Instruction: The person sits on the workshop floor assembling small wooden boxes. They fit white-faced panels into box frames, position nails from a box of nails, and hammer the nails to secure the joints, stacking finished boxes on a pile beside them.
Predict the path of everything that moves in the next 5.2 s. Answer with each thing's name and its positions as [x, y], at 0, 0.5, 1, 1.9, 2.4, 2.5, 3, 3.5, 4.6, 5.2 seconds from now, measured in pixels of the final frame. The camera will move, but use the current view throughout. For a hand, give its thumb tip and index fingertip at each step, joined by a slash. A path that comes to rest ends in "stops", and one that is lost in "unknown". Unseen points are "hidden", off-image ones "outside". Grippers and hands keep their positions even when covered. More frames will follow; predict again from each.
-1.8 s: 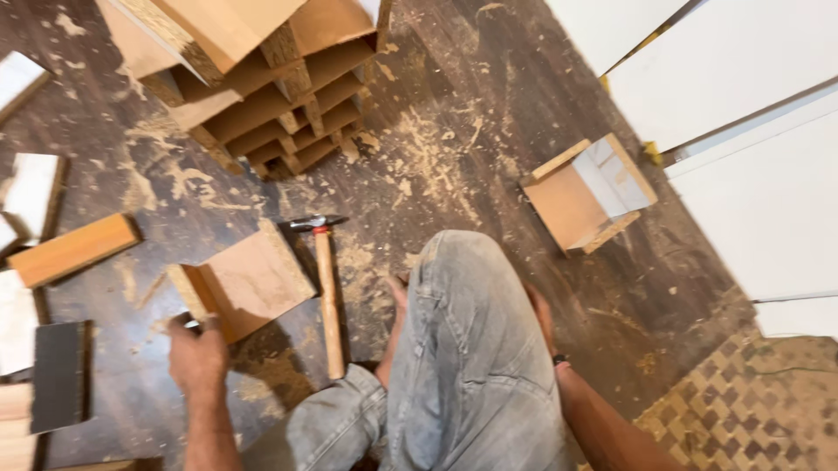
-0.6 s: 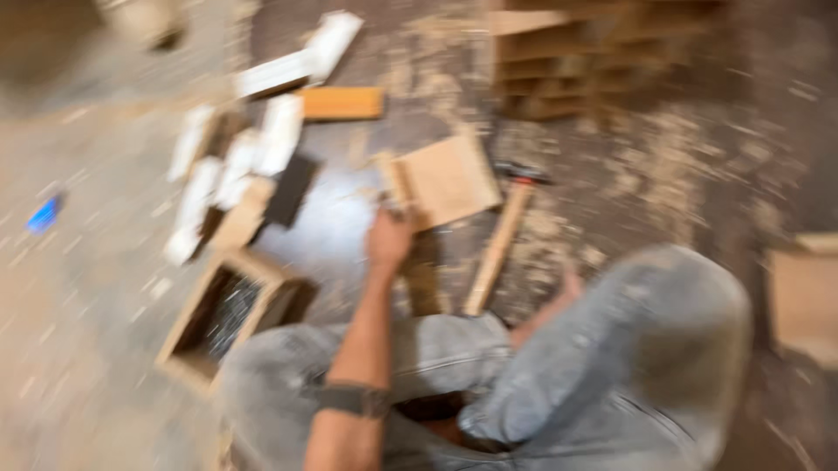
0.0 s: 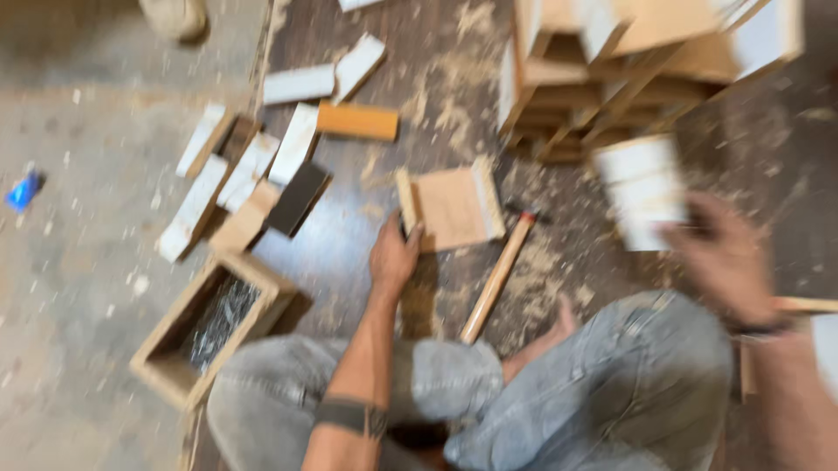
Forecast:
U-shaped wooden box frame: [449, 207] [449, 193] [457, 190] [456, 201] [428, 150] stops
U-shaped wooden box frame: [648, 20] [648, 20] [648, 20] [648, 20] outside [670, 6] [453, 220] [381, 271] [438, 223] [442, 227]
white marble-faced panel: [642, 192] [449, 213] [447, 207] outside outside outside [440, 173] [465, 209] [423, 213] [436, 210]
left hand: [421, 226]/[398, 209] [432, 243]/[395, 204] [422, 238]/[401, 194] [421, 240]/[406, 194] [646, 28]/outside [621, 20]/outside [400, 212]/[378, 171] [330, 254]/[326, 249] [399, 249]/[382, 201] [398, 248]/[388, 201]
right hand: [660, 228]/[682, 201] [474, 229]/[472, 194] [482, 207]/[466, 189] outside outside outside [492, 172]/[480, 142] [482, 208]/[483, 197] [451, 218]/[451, 206] [459, 222]/[458, 203]

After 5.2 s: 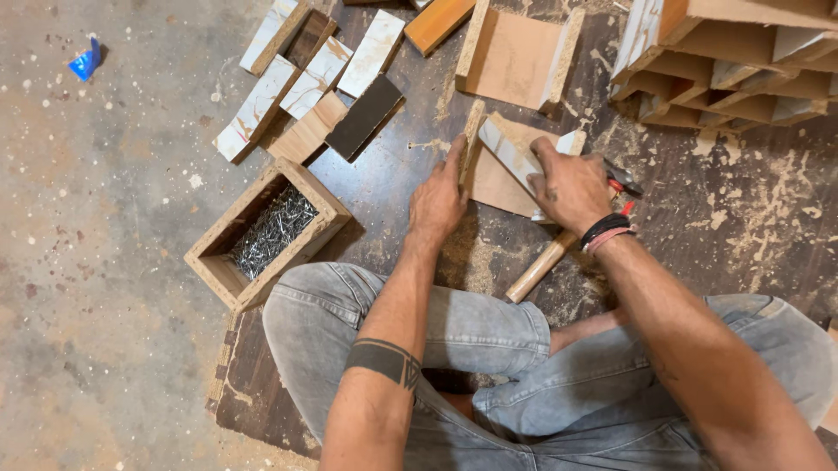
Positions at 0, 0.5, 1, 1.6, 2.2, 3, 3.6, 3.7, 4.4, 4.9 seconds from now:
U-shaped wooden box frame: [508, 177] [513, 148] [526, 51] stops
U-shaped wooden box frame: [759, 13] [759, 13] [759, 13] outside [515, 151] stops
white marble-faced panel: [511, 157] [647, 59] outside outside [508, 171] [507, 181] [498, 175] stops
left hand: [459, 191]/[459, 138] [451, 152]/[438, 149] outside outside [495, 226]/[479, 233] [462, 189]/[466, 157] [467, 189]/[453, 146] [468, 190]/[456, 148] stops
right hand: [535, 175]/[538, 154] [656, 112]/[677, 72] outside outside [540, 183]/[537, 158] [539, 187]/[533, 171] [529, 189]/[530, 173] [534, 186]/[531, 177] [528, 193]/[523, 167] [534, 193]/[525, 172]

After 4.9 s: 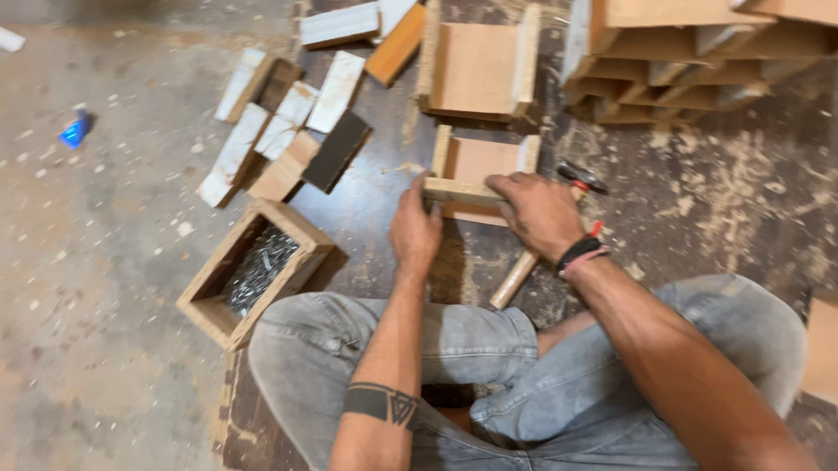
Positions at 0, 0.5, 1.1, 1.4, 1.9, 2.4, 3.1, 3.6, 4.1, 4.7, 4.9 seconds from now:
hammer with wooden handle: [528, 263] [528, 263] [528, 263] [528, 263] [528, 263] [528, 263] [528, 263] [528, 263] [528, 263] [540, 236] [538, 237]
white marble-faced panel: [466, 194] [475, 192] [474, 192] [473, 193] [473, 195] [474, 196] [472, 194] [467, 190] [329, 135] [344, 141] [344, 141]
left hand: [441, 205]/[427, 175] [439, 205]/[422, 172] [441, 206]/[424, 176] [440, 207]/[426, 174] [439, 208]/[428, 175] [439, 209]/[429, 175] [446, 205]/[427, 174] [441, 196]/[424, 163] [298, 133]/[284, 127] [452, 195]/[437, 159] [440, 166]/[428, 150]
right hand: [501, 203]/[490, 184] [510, 207]/[504, 182] [519, 211]/[515, 185] [517, 210]/[513, 184] [517, 212]/[515, 190] [529, 211]/[520, 188] [508, 201]/[505, 181] [507, 196]/[508, 175] [489, 204]/[496, 179] [543, 227]/[579, 205] [538, 222]/[577, 208]

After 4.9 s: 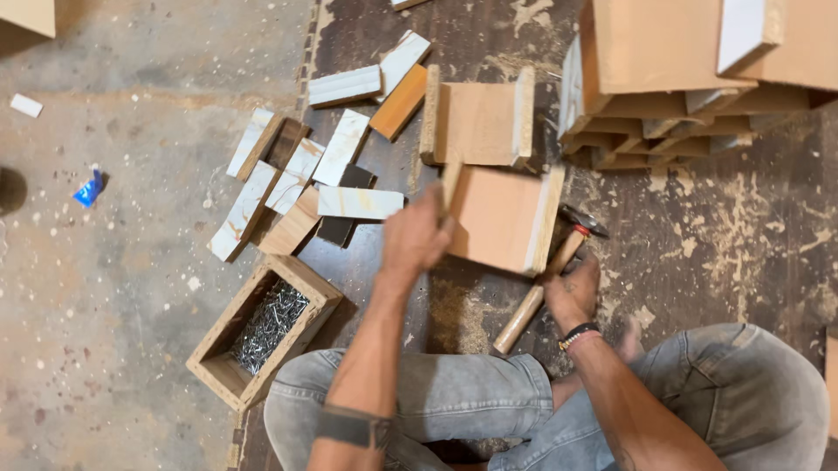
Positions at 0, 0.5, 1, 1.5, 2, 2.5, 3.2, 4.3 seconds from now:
hammer with wooden handle: [546, 281] [542, 279] [540, 275] [552, 271] [543, 292] [543, 294] [535, 291] [539, 301]
U-shaped wooden box frame: [500, 218] [491, 98] stops
white marble-faced panel: [360, 203] [360, 203] [414, 219] [471, 261] [471, 253] [479, 254] [487, 247] [503, 249]
left hand: [447, 217]/[434, 201] [427, 93]/[395, 81] [407, 238]/[393, 210] [470, 245]/[459, 241] [475, 274]/[450, 238] [450, 270]/[461, 228] [437, 264]/[435, 232] [458, 271]/[447, 236]
right hand: [545, 266]/[583, 251] [535, 272]/[578, 251] [531, 268]/[574, 249] [548, 250]/[551, 244] [530, 276]/[538, 270] [526, 278]/[535, 268] [527, 281]/[545, 263] [526, 282]/[531, 280]

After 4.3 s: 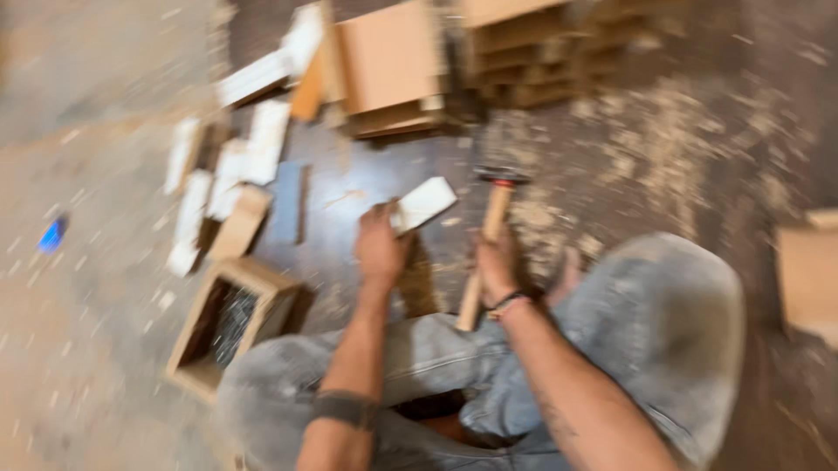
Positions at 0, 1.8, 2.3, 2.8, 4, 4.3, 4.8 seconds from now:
hammer with wooden handle: [487, 249] [497, 190] [496, 183] [500, 228] [499, 203] [485, 209] [477, 209]
white marble-faced panel: [423, 204] [414, 185] [412, 185] [411, 184] [381, 93] [396, 97] [396, 97]
white panel with brown veins: [189, 222] [189, 222] [189, 222] [189, 222] [189, 222] [183, 224] [215, 168]
left hand: [408, 236]/[389, 203] [411, 217]/[391, 183] [431, 232]/[412, 198] [401, 216]/[392, 190] [393, 131]/[360, 117] [213, 175]/[173, 186] [239, 204]/[207, 190]
right hand: [473, 232]/[479, 229] [462, 199]/[469, 195] [464, 193]/[471, 189] [486, 228]/[491, 223] [484, 204]/[511, 190] [470, 213]/[496, 199] [462, 218]/[488, 202]

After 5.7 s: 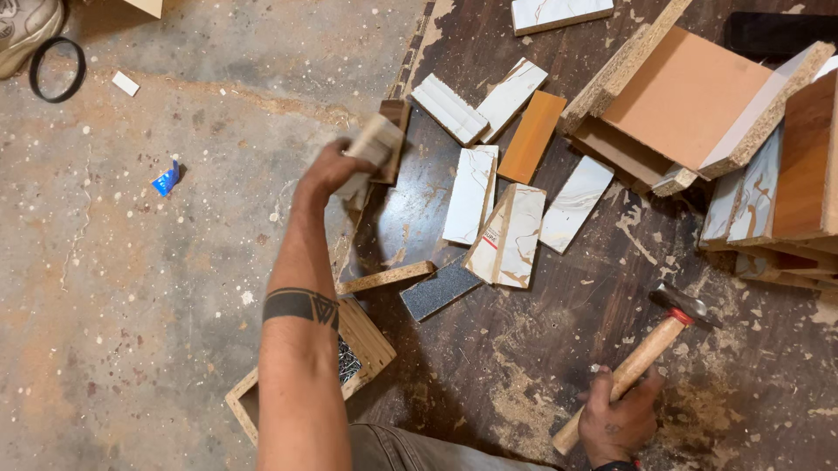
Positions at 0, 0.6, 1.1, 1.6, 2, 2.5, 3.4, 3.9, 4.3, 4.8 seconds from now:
hammer with wooden handle: [628, 373] [620, 372] [624, 373] [618, 368] [616, 367] [632, 354] [603, 311] [621, 266] hidden hidden
wooden box of nails: [343, 360] [343, 360] [343, 360] [343, 360] [343, 360] [317, 366] outside outside [342, 427] [345, 436]
white-faced panel: [371, 150] [386, 155] [473, 151] [500, 174] [500, 174] [500, 174] [500, 174] [500, 174] hidden hidden
white-faced panel: [377, 153] [412, 147] [444, 142] [469, 174] [469, 174] [469, 174] [469, 174] [469, 174] hidden hidden
dark brown wood panel: [390, 139] [400, 134] [435, 122] [478, 106] [478, 106] [478, 106] hidden hidden hidden hidden
light wood-grain panel: [386, 277] [386, 277] [386, 277] [424, 276] [570, 280] [564, 322] [564, 322] [564, 322] hidden hidden
left hand: [372, 173]/[358, 150] [382, 188]/[357, 166] [465, 181]/[440, 143] [416, 293]/[403, 259] [556, 243]/[524, 230] [350, 386]/[339, 356] outside outside [367, 466]/[369, 452] [370, 468]/[364, 451]
right hand: [605, 369]/[640, 363] [601, 367]/[636, 358] [598, 369]/[640, 358] [597, 367]/[640, 356] [600, 363]/[643, 353] [616, 355]/[640, 341] [599, 333]/[620, 309] [625, 292]/[650, 261] [467, 357]/[455, 327] [502, 354]/[503, 332]

